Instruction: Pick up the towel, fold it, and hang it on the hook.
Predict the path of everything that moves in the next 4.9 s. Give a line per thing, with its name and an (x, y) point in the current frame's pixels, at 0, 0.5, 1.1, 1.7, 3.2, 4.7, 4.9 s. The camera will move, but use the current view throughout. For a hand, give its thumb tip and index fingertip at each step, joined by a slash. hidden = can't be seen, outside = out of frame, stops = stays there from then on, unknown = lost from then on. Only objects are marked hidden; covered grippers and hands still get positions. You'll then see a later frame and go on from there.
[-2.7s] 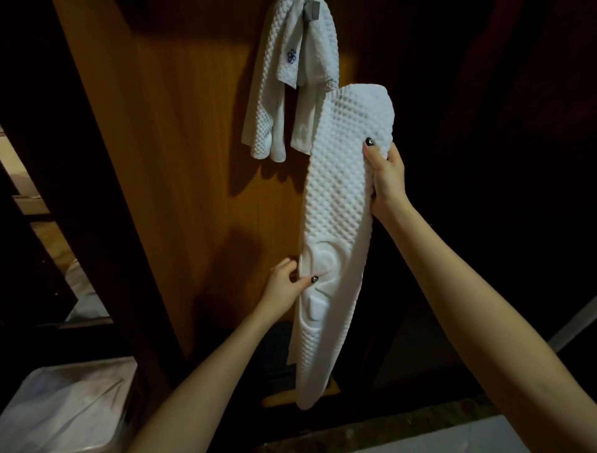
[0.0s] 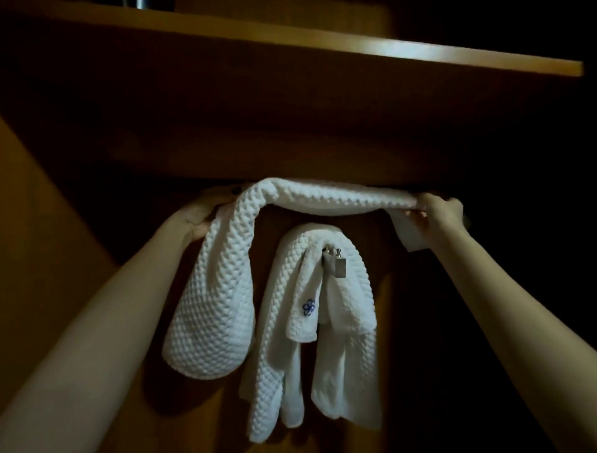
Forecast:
white textured towel: hidden (289, 220) (302, 209) (302, 200) (290, 260) stops

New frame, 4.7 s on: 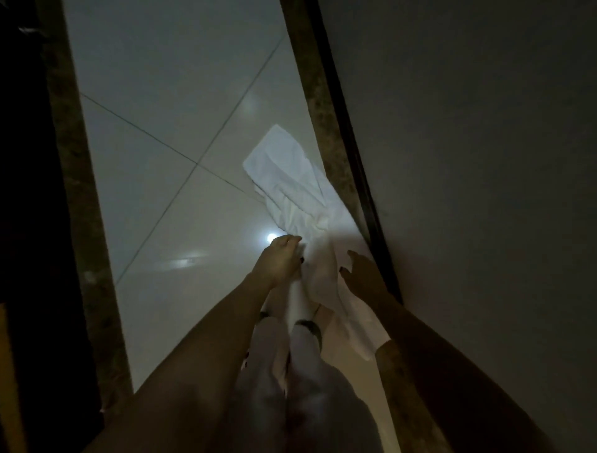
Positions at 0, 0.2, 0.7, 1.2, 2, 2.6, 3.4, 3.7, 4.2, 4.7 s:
white textured towel: (315, 229) (315, 229) (310, 231) (380, 239) hidden hidden hidden hidden hidden hidden
left hand: (300, 258)/(297, 238) (298, 235)/(291, 220) (302, 239)/(295, 219) (293, 5)/(326, 1) unknown
right hand: (342, 267)/(352, 249) (329, 244)/(343, 230) (338, 246)/(339, 249) outside/(353, 75) unknown

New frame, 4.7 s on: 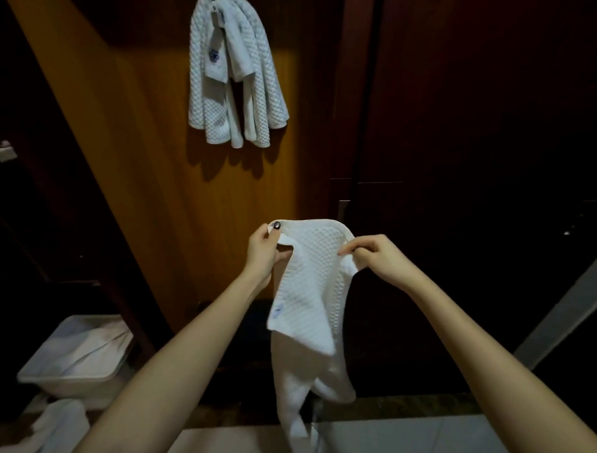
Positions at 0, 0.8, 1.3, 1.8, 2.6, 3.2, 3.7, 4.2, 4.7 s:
white textured towel: (310, 322) (279, 314) (270, 335) (324, 336) (372, 345) (327, 299) (307, 290) (303, 312) (296, 301)
left hand: (279, 227)/(287, 232) (274, 191)/(277, 204) (235, 212)/(241, 224) (311, 261)/(313, 250) (329, 259)/(322, 262) (307, 185)/(304, 191) (273, 169)/(272, 176) (275, 197)/(270, 201) (297, 205)/(291, 203)
right hand: (359, 253)/(338, 255) (307, 238)/(318, 255) (326, 250)/(333, 262) (328, 240)/(329, 243) (409, 230)/(416, 239) (413, 225)/(415, 227) (383, 188)/(388, 192) (367, 216)/(367, 210) (325, 229)/(320, 228)

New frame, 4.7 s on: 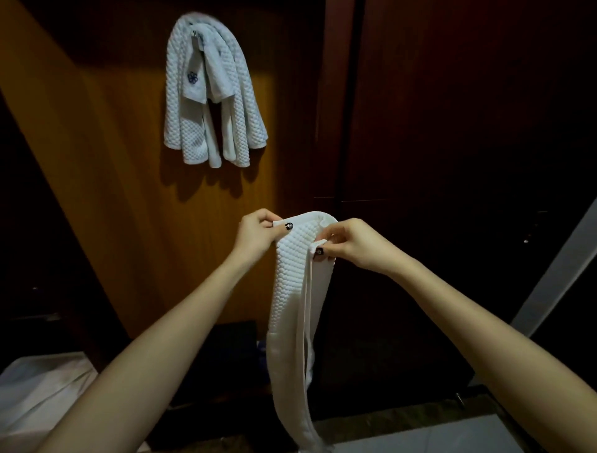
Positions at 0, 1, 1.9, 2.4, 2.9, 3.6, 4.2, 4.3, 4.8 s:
white textured towel: (294, 327) (301, 326) (295, 313) (316, 277) (322, 279) (339, 271) (359, 263) (364, 260) (381, 260)
left hand: (288, 227)/(283, 225) (294, 218)/(297, 200) (281, 188)/(279, 167) (301, 177)/(303, 147) (304, 180)/(291, 157) (308, 279)/(308, 282) (337, 280)/(332, 283) (346, 281)/(344, 282) (362, 272)/(352, 272)
right hand: (320, 250)/(314, 249) (317, 217)/(332, 212) (329, 187)/(342, 188) (349, 126)/(359, 112) (343, 196)/(335, 179) (357, 182)/(356, 155) (375, 177)/(375, 146) (383, 172)/(381, 141) (428, 154)/(435, 123)

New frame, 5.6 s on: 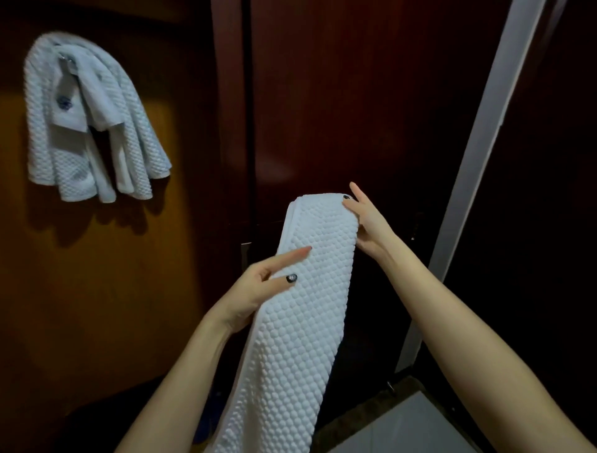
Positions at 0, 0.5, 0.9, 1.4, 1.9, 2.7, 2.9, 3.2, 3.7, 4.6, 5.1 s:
white textured towel: (303, 313) (325, 309) (350, 274) (343, 280) (342, 261) (326, 269) (318, 270) (286, 286) (156, 248) outside (37, 24)
left hand: (298, 275)/(307, 248) (323, 255)/(316, 215) (316, 290)/(314, 280) (316, 320)/(313, 322) (322, 317)/(322, 314) (294, 311)/(291, 302) (287, 302)/(286, 268) (247, 302)/(260, 295) (137, 294)/(148, 268) outside outside
right hand: (341, 201)/(351, 186) (349, 231)/(350, 207) (378, 189)/(380, 169) (371, 186)/(372, 167) (375, 169)/(374, 150) (372, 176)/(373, 158) (368, 181)/(373, 165) (350, 197)/(356, 181) (259, 154)/(275, 142) (118, 19)/(132, 9) (133, 21)/(144, 20)

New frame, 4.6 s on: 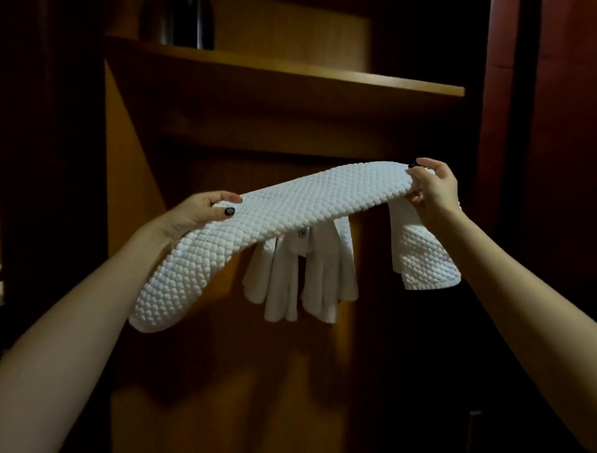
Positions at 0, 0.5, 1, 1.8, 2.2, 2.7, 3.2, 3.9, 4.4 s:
white textured towel: (298, 204) (291, 172) (292, 170) (311, 173) (319, 174) (321, 177) (321, 179) hidden hidden
left hand: (240, 213)/(240, 203) (233, 167)/(237, 165) (240, 176)/(244, 180) (272, 257)/(253, 229) (243, 268)/(242, 245) (291, 277)/(275, 258) (261, 393)/(252, 358) unknown
right hand: (408, 171)/(415, 161) (367, 164)/(371, 163) (359, 176)/(359, 174) (353, 259)/(359, 244) (360, 250)/(361, 233) (347, 267)/(353, 249) (315, 370)/(324, 338) outside unknown

